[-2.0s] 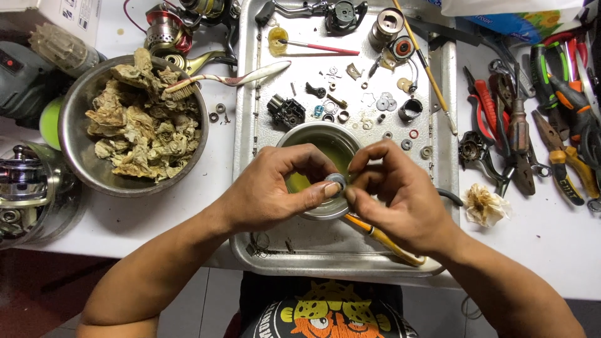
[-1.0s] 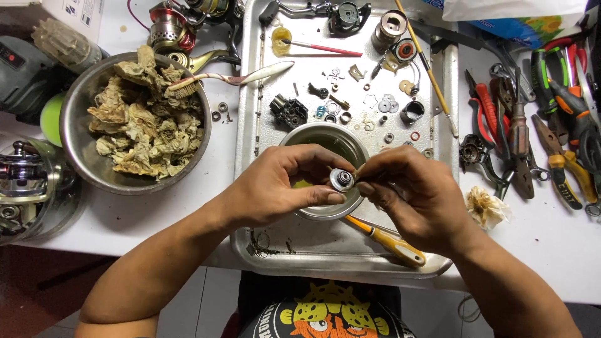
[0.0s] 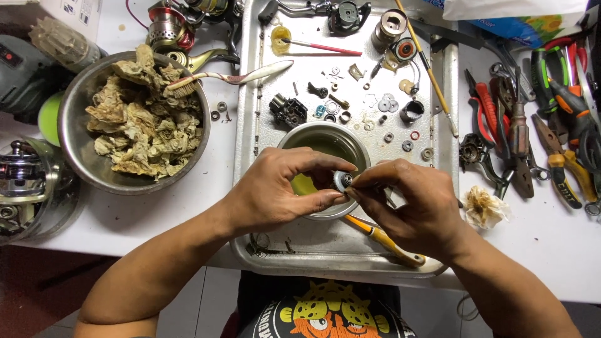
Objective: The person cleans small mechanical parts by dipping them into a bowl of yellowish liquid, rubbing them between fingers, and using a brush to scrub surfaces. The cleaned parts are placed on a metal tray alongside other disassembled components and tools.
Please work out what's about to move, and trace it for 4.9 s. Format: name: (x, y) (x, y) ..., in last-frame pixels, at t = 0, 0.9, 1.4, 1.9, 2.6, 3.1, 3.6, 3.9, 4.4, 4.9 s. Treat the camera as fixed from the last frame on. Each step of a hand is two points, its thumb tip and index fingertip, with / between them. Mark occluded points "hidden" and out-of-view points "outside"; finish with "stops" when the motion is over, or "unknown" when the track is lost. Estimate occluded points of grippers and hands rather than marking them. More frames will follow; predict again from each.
right hand: (352, 196)/(358, 183) (353, 190)/(359, 180) (353, 191)/(359, 181) (367, 187)/(374, 173) (355, 195)/(358, 187) stops

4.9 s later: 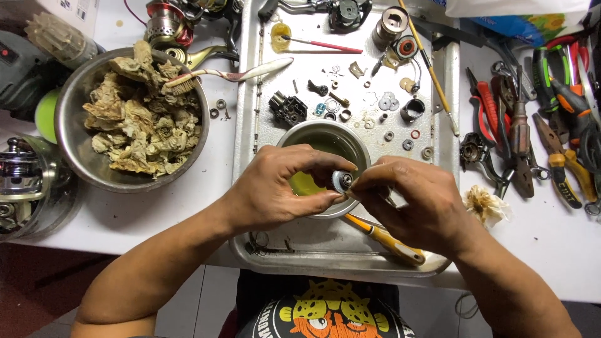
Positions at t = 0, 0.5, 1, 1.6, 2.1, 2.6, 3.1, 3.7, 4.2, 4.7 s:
small silver gear with shaft: (343, 181) (341, 182) (340, 184) (332, 169) (326, 167) (321, 164) (325, 177) (325, 172) (315, 164) (313, 156)
left hand: (341, 199)/(352, 166) (336, 199)/(352, 169) (337, 205)/(357, 171) (326, 181)/(342, 152) (308, 172)/(303, 175) (316, 186)/(331, 147) (323, 197)/(325, 164) (325, 191)/(321, 155) (313, 182)/(310, 146) (315, 175)/(306, 140)
right hand: (352, 195)/(357, 186) (352, 194)/(355, 187) (370, 182)/(378, 173) (376, 164)/(380, 157) (382, 171)/(387, 163) (405, 169)/(421, 171) (413, 171)/(429, 173) (359, 213)/(355, 188) (342, 187)/(343, 173) (330, 190)/(319, 143)

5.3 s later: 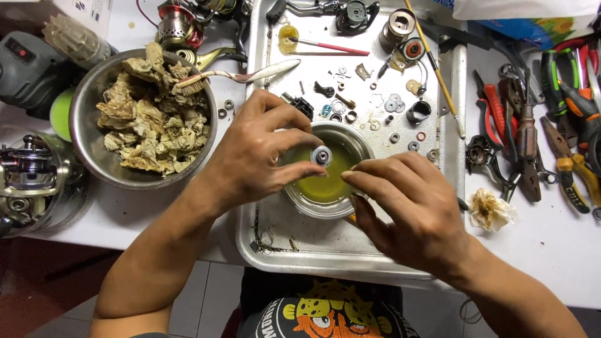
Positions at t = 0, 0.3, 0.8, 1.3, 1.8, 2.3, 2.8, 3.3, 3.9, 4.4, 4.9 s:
small silver gear with shaft: (321, 156) (329, 168) (336, 169) (327, 162) (329, 157) (328, 160) (328, 162) (328, 161) (332, 166) (329, 162) (331, 169)
dark-handled flathead screwdriver: (527, 120) (527, 120) (527, 120) (527, 120) (527, 120) (527, 120) (527, 120) (527, 120) (527, 120) (549, 111) (411, 204)
left hand: (324, 175)/(316, 142) (332, 183)/(327, 156) (340, 180)/(336, 154) (328, 179)/(327, 153) (330, 175)/(331, 144) (331, 178)/(330, 147) (331, 180)/(330, 148) (333, 181)/(331, 148) (323, 180)/(344, 153) (319, 171)/(348, 153) (325, 188)/(341, 153)
right hand: (344, 197)/(343, 176) (334, 181)/(352, 174) (337, 177)/(347, 175) (380, 175)/(379, 155) (357, 195)/(350, 171) (347, 197)/(349, 184) (341, 204)/(344, 182) (373, 195)/(361, 198) (540, 124)/(574, 125) (552, 123)/(555, 129) (424, 221)/(422, 191)

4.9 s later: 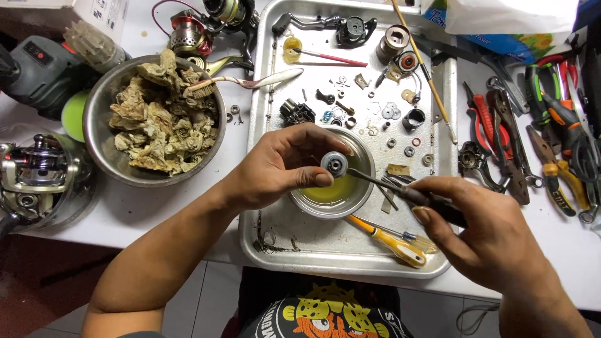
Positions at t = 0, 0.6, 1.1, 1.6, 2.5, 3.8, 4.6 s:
small silver gear with shaft: (334, 164) (325, 161) (320, 175) (317, 171) (324, 164) (325, 177) (331, 169)
dark-handled flathead screwdriver: (409, 194) (388, 196) (378, 206) (371, 203) (382, 194) (374, 205) (384, 193)
left hand: (329, 182)/(343, 150) (320, 164)/(351, 152) (329, 192)/(339, 170) (333, 182)/(337, 170) (336, 180)/(349, 157) (343, 189)/(342, 172) (338, 184)/(361, 160)
right hand: (421, 215)/(419, 188) (393, 216)/(391, 190) (385, 221)/(379, 190) (377, 217)/(374, 191) (394, 211)/(388, 191) (382, 224)/(380, 198) (394, 210)/(392, 191)

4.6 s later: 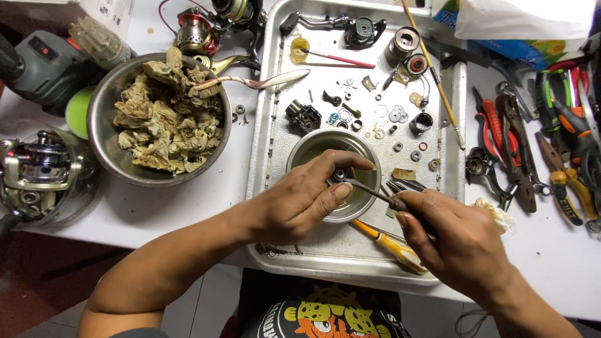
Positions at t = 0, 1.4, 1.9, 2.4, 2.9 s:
small silver gear with shaft: (339, 175) (332, 178) (334, 179) (339, 179) (337, 188)
dark-handled flathead screwdriver: (396, 204) (378, 213) (381, 211) (400, 213) (393, 218)
left hand: (346, 191)/(369, 165) (352, 187)/(347, 176) (353, 186)/(349, 179) (354, 200)/(352, 173) (358, 202)/(357, 193)
right hand: (402, 217)/(399, 197) (381, 227)/(382, 205) (382, 226)/(381, 205) (408, 226)/(405, 207) (402, 233)/(398, 210)

